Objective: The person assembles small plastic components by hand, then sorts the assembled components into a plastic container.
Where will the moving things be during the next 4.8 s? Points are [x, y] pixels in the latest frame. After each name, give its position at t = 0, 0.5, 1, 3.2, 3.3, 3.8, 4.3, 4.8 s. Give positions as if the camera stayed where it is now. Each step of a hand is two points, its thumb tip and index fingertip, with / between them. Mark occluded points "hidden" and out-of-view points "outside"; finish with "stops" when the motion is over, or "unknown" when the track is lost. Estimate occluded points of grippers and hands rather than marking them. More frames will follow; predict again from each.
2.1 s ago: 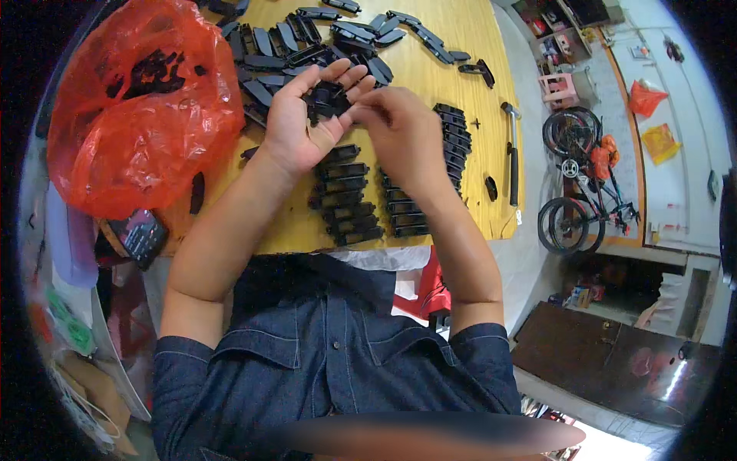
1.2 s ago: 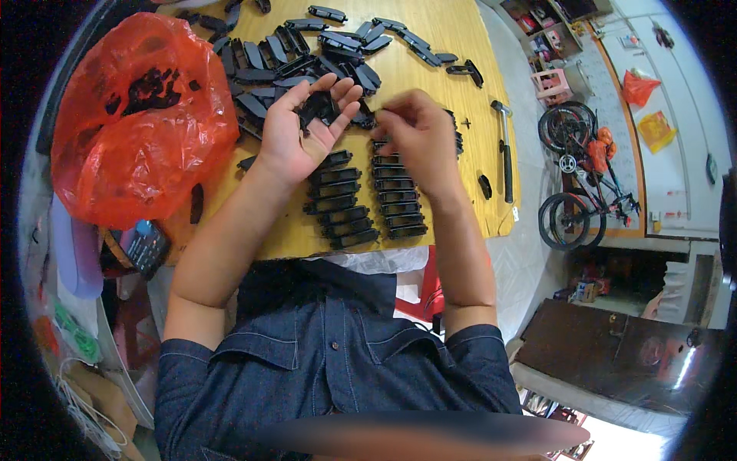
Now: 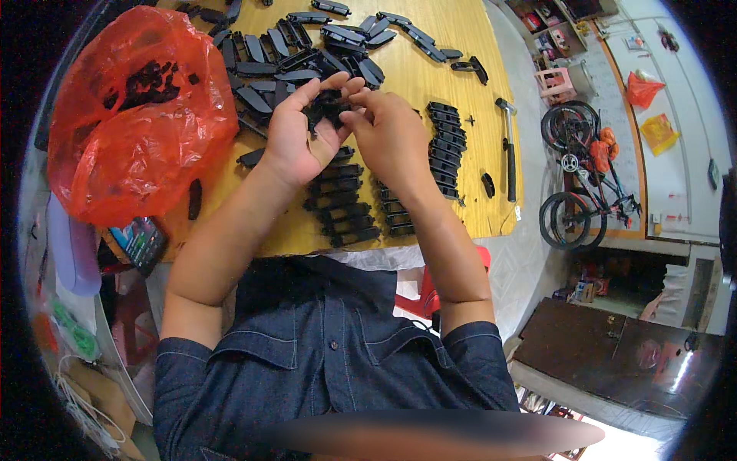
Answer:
left hand: [312, 82]/[346, 74] [313, 80]/[340, 75] [313, 80]/[340, 75] [319, 83]/[347, 78] [324, 84]/[352, 79] [324, 88]/[357, 83] stops
right hand: [350, 114]/[355, 104] [398, 140]/[397, 136] [391, 151]/[396, 145] [389, 165]/[393, 162] [393, 159]/[401, 152] [345, 130]/[344, 117] [349, 129]/[348, 119] [347, 127]/[350, 123]

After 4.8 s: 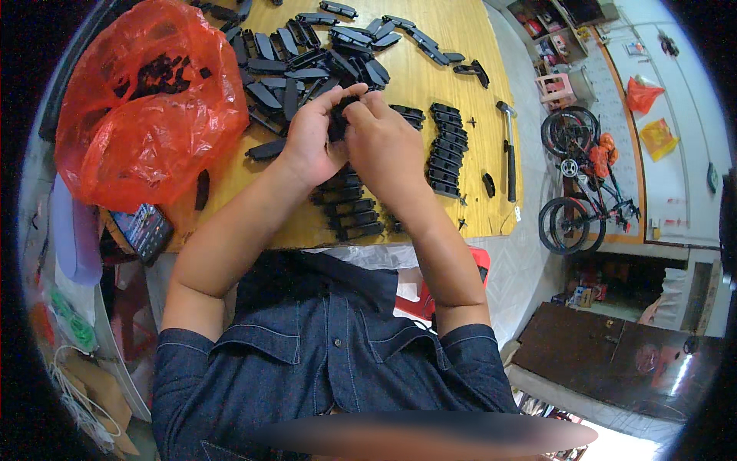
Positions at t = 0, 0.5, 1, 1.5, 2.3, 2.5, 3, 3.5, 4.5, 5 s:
right hand: [354, 124]/[357, 120] [357, 126]/[358, 121] [402, 130]/[397, 115] [396, 173]/[399, 171] [358, 124]/[368, 110] [371, 123]/[377, 113] [398, 187]/[401, 186] [393, 188]/[400, 180] [403, 200]/[401, 194] [404, 202]/[402, 195]

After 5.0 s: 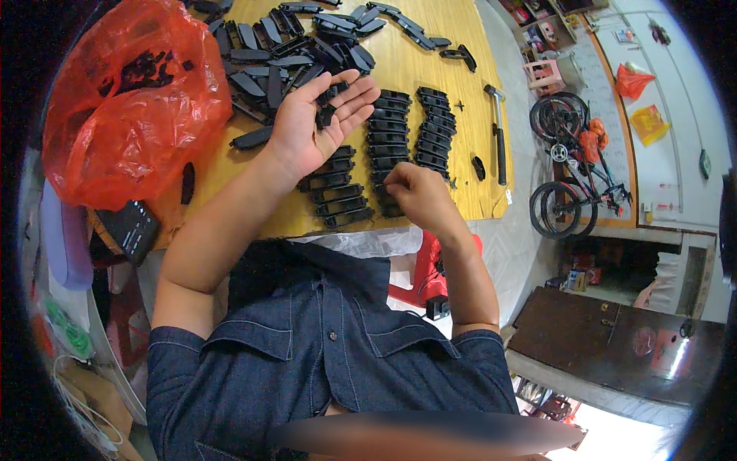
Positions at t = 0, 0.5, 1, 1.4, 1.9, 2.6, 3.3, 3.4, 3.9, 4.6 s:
handful of small black plastic clips: [329, 105] [330, 106] [336, 115] [332, 115] [337, 123] [332, 116] [335, 123] [333, 124] [324, 113] [329, 115]
right hand: [392, 187]/[391, 180] [389, 177]/[391, 167] [365, 102]/[359, 90] [354, 105]/[351, 91] [356, 96]/[358, 89] [392, 198]/[396, 193] [358, 130]/[351, 114] [365, 126]/[361, 111] [399, 212]/[397, 207] [333, 134]/[334, 119]

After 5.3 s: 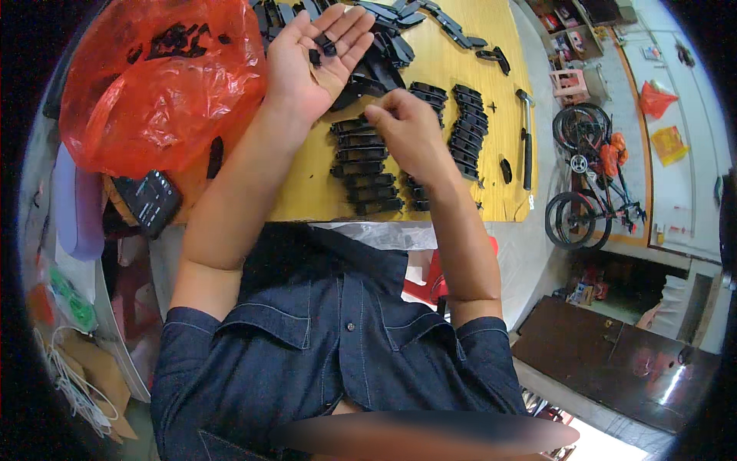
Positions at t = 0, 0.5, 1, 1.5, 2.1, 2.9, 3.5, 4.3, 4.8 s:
handful of small black plastic clips: [322, 48] [328, 52] [331, 54] [345, 58] [338, 59] hidden hidden hidden hidden
small black plastic clip: hidden hidden hidden hidden hidden hidden [344, 54] [364, 63] [385, 88]
left hand: [303, 15]/[341, 8] [311, 17]/[351, 10] [314, 17]/[352, 12] [334, 28]/[380, 26] [337, 32]/[367, 30] [338, 28]/[391, 34] [324, 22]/[366, 24] [337, 27]/[392, 35] [342, 23]/[387, 35]
right hand: [368, 107]/[377, 113] [344, 115]/[358, 121] [348, 118]/[366, 121] [357, 73]/[363, 63] [359, 137]/[360, 132] [349, 72]/[351, 63] [358, 155]/[359, 148] [364, 77]/[372, 64] [393, 93]/[395, 82]

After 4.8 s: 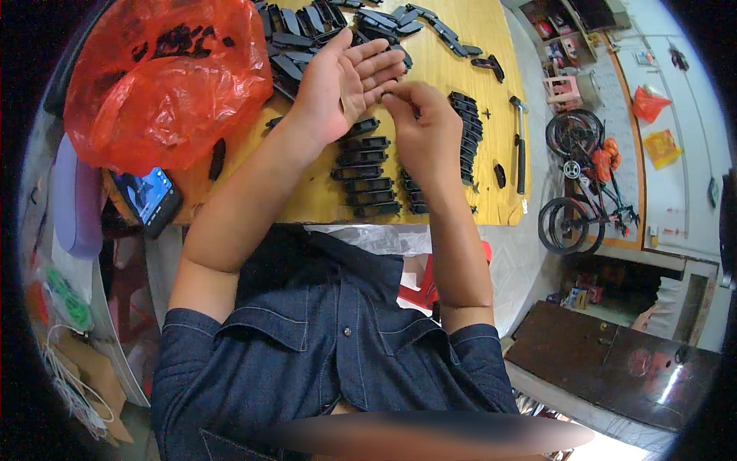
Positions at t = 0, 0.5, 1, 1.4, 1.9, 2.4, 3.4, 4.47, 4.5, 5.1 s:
small black plastic clip: [386, 95] [413, 84] [416, 86] hidden hidden hidden hidden hidden hidden hidden
small handful of black plastic clips: hidden hidden hidden hidden hidden hidden [240, 29] [268, 143] [269, 145] [284, 155]
left hand: [346, 30]/[388, 44] [401, 70]/[415, 81] [406, 69]/[405, 76] [358, 32]/[373, 39] [374, 32]/[374, 33] [191, 55]/[184, 44] [229, 6]/[244, 4] [256, 119]/[272, 113] [256, 122]/[271, 115] [270, 131]/[297, 118]
right hand: [394, 99]/[396, 89] [413, 92]/[418, 80] [413, 88]/[416, 81] [354, 167]/[354, 163] [351, 168]/[357, 161] [373, 212]/[378, 205] [384, 201]/[386, 194] [361, 169]/[362, 166] stops

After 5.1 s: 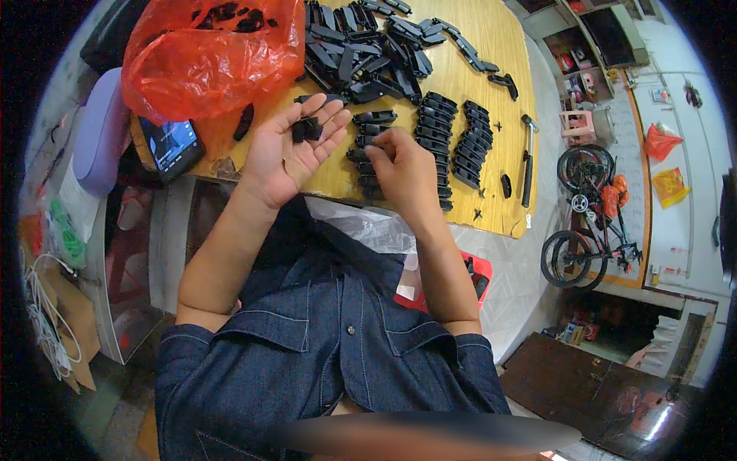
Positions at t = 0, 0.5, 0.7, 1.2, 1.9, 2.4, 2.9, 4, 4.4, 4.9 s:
small hammer with black handle: [529, 159] [529, 159] [529, 159] [529, 159] [529, 159] [529, 159] [529, 159] [529, 159] [531, 156] [539, 128]
small handful of black plastic clips: [306, 129] [320, 136] [320, 136] [312, 139] [314, 143] [331, 149] [317, 141] hidden hidden hidden
left hand: [297, 105]/[323, 97] [315, 111]/[342, 106] [313, 112]/[338, 107] [302, 113]/[327, 110] [307, 116]/[330, 113] [322, 119]/[354, 119] [313, 119]/[337, 116] [244, 16]/[230, 18] [236, 2]/outside [409, 36]/[410, 20]
right hand: [370, 154]/[377, 147] [341, 144]/[341, 125] [350, 136]/[348, 124] [380, 175]/[380, 167] [369, 174]/[369, 169] [345, 160]/[350, 145] [384, 180]/[385, 174] [390, 186]/[398, 183] [520, 154]/[522, 158] [534, 139]/[536, 139]

